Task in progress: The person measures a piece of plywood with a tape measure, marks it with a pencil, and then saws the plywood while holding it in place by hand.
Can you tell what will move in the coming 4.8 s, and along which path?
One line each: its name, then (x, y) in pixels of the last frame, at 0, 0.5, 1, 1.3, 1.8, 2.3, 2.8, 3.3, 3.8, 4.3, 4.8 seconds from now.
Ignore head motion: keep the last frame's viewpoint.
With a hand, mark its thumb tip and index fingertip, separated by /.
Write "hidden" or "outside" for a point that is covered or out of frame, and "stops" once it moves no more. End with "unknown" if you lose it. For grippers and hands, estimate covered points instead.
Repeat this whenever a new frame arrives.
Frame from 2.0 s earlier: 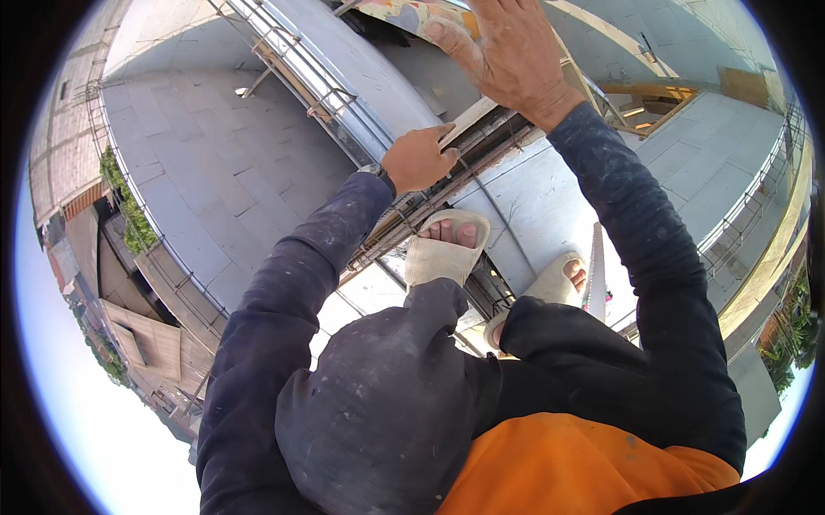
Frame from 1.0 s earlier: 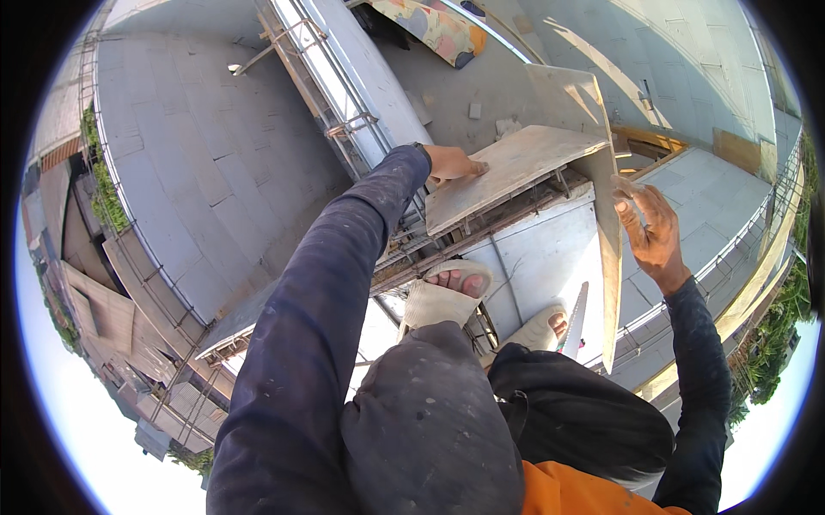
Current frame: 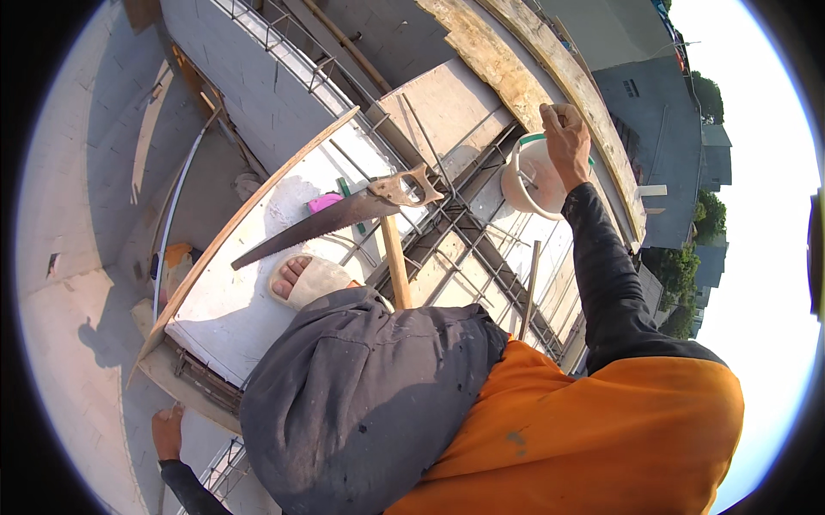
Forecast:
short plywood panel: (184, 390) (192, 393) (194, 399) (191, 392) (197, 404) (207, 390) (208, 383) (198, 369) (173, 350) (181, 362) (181, 357)
white bucket with green handle: (535, 178) (545, 179) (515, 134) (485, 124) (451, 118) (451, 118) (451, 118) hidden hidden hidden hidden
clear plastic bag of nails: hidden hidden hidden (460, 125) (467, 126) (495, 107) (408, 70) (245, 291) (252, 322) stops
left hand: (177, 409)/(177, 415) (222, 418)/(216, 414) (224, 419)/(220, 415) (224, 421)/(221, 417) (228, 424)/(226, 419) (234, 414)/(229, 411) (186, 374)/(176, 367) (170, 374)/(168, 359) (175, 363)/(159, 354) (180, 373)/(161, 364) (180, 371)/(166, 362)
right hand: (542, 109)/(549, 114) (522, 203)/(525, 196) (499, 164)/(497, 155) (458, 166)/(457, 155) (473, 123)/(482, 123) (508, 109)/(514, 121) (429, 62)/(437, 71) (244, 265)/(252, 253) (175, 297)/(173, 272) (176, 346)/(165, 337) (180, 329)/(166, 337)

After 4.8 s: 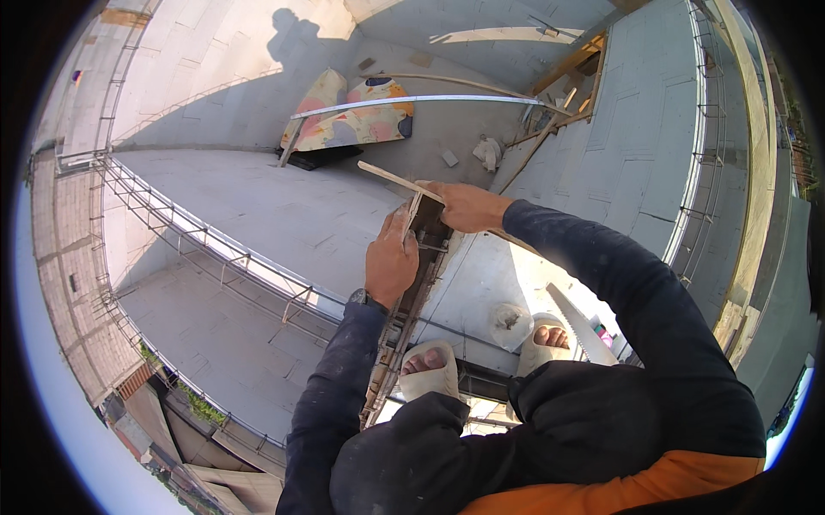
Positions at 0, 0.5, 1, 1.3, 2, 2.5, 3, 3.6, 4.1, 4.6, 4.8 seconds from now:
short plywood panel: (410, 219) (408, 245) (420, 236) (407, 239) (393, 260) stops
small metal nail: hidden hidden hidden hidden hidden hidden hidden (459, 315) (464, 341) (370, 310) (360, 304)
left hand: (410, 236)/(405, 206) (418, 212)/(419, 206) (419, 213)/(424, 208) (411, 207)/(422, 208) (481, 346)/(500, 328) (481, 341)/(504, 323) (482, 342)/(501, 323) (464, 324)/(463, 315) (469, 347)/(468, 338) (378, 316)/(379, 305) (367, 305)/(373, 299)
right hand: (445, 214)/(419, 189) (449, 211)/(425, 182) (404, 152)/(405, 172) (420, 158)/(435, 151) (521, 315)/(523, 313) (525, 312)/(526, 309) (526, 324)/(532, 317) (522, 316)/(526, 313) (522, 310)/(523, 309) (526, 317)/(532, 316) (524, 321)/(531, 315)

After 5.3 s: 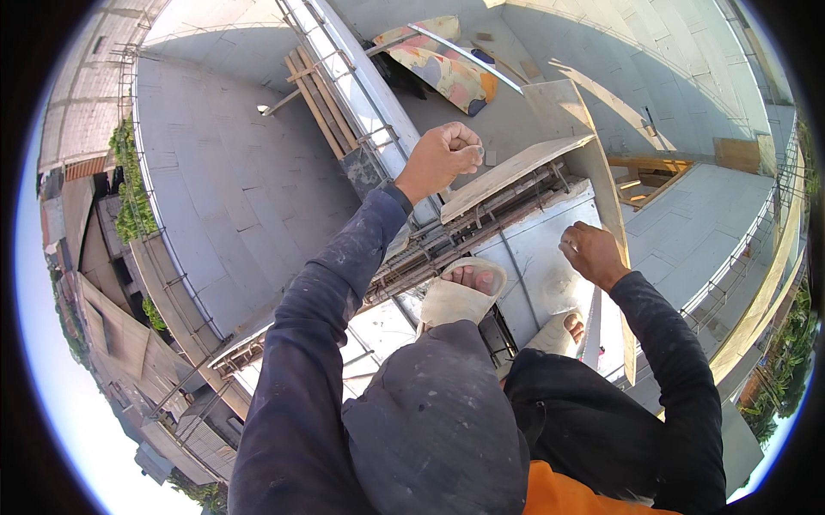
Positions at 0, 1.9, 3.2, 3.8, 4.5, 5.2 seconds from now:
wooden-handled hatchet: hidden hidden (547, 421) (591, 364) (676, 162) (558, 116)
left hand: (479, 151)/(477, 150) (521, 142)/(519, 146) (517, 115)/(516, 121) (533, 145)/(531, 149) (541, 148)/(539, 153) (543, 147)/(542, 151)
right hand: (563, 248)/(568, 244) (569, 391)/(571, 390) (518, 427)/(518, 424) (598, 427)/(594, 423) (712, 225)/(701, 199) (595, 139)/(585, 123)

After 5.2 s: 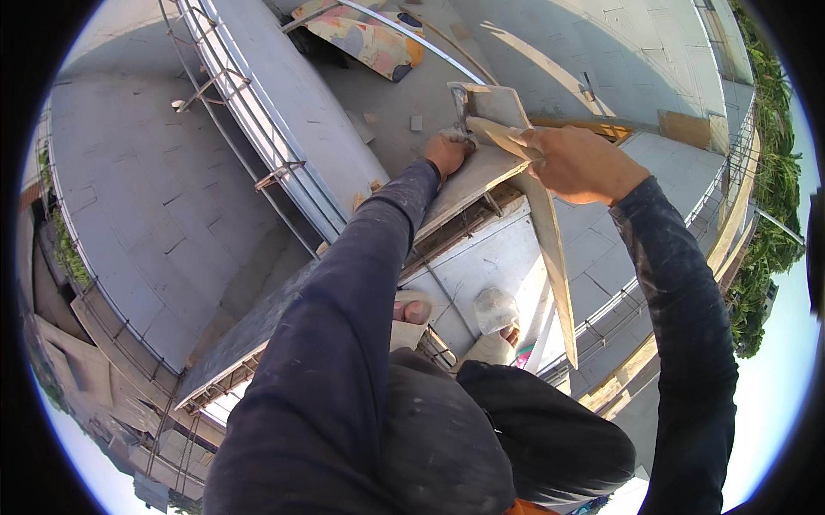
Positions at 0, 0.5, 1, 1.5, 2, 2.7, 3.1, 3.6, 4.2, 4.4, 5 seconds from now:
wooden-handled hatchet: (494, 131) (495, 117) (499, 126) (486, 109) (488, 129) (489, 138) (481, 104) (493, 137) (477, 95) (493, 141) (472, 127)
left hand: (473, 144)/(471, 148) (454, 137)/(456, 141) (471, 145)/(469, 146) (472, 147)/(470, 148) (472, 148)/(471, 147) (457, 161)/(450, 172) stops
right hand: (538, 164)/(526, 138) (535, 141)/(535, 142) (543, 162)/(527, 135) (531, 159)/(517, 129) (537, 156)/(522, 137) (528, 148)/(513, 125) (522, 138)/(512, 123) (532, 152)/(524, 135) (517, 122)/(500, 100) (528, 146)/(510, 128) (512, 145)/(498, 121)

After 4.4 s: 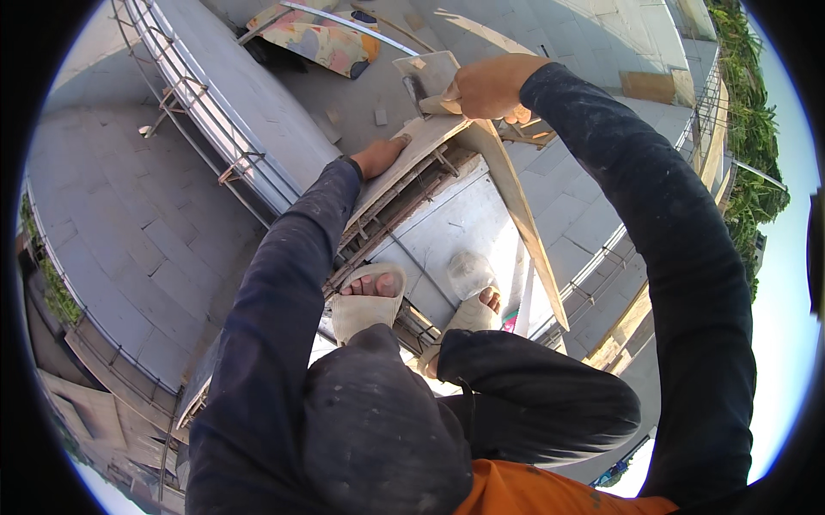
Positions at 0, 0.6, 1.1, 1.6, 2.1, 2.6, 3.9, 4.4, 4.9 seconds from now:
wooden-handled hatchet: (438, 104) (416, 94) (409, 67) (409, 67) (433, 102) (629, 186) (465, 79) (417, 102) (384, 145)
small metal nail: hidden hidden hidden hidden hidden (453, 220) (440, 192) hidden hidden
left hand: (410, 134)/(400, 150) (411, 135)/(405, 149) (412, 135)/(406, 147) (410, 137)/(407, 149) (406, 140)/(398, 148) (444, 230)/(446, 224) (430, 198)/(439, 187) (352, 178)/(351, 181) (346, 177)/(344, 180)
right hand: (472, 102)/(455, 91) (455, 104)/(441, 86) (453, 86)/(443, 69) (461, 93)/(441, 83) (460, 107)/(468, 97) (606, 255)/(602, 232) (442, 190)/(452, 168) (458, 172)/(453, 122) (433, 177)/(409, 133)

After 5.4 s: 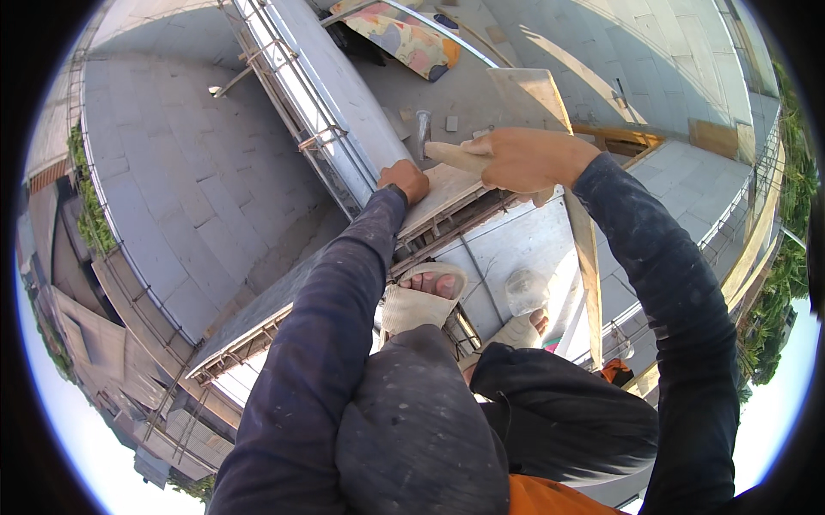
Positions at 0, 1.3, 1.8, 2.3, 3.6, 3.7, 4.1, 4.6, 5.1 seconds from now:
wooden-handled hatchet: (458, 156) (450, 155) (457, 145) (438, 155) (439, 158) (430, 134) (439, 141) (425, 120) (417, 113)
left hand: (418, 178)/(410, 175) (420, 176)/(411, 176) (417, 221)/(411, 192) (405, 230)/(404, 205) (411, 230)/(412, 209) stops
right hand: (498, 182)/(466, 152) (482, 178)/(466, 163) (498, 166)/(473, 134) (479, 173)/(489, 171) (478, 187)/(450, 164) (470, 159)/(455, 133) (479, 165)/(462, 143) (469, 149)/(458, 133) (462, 146)/(440, 116)

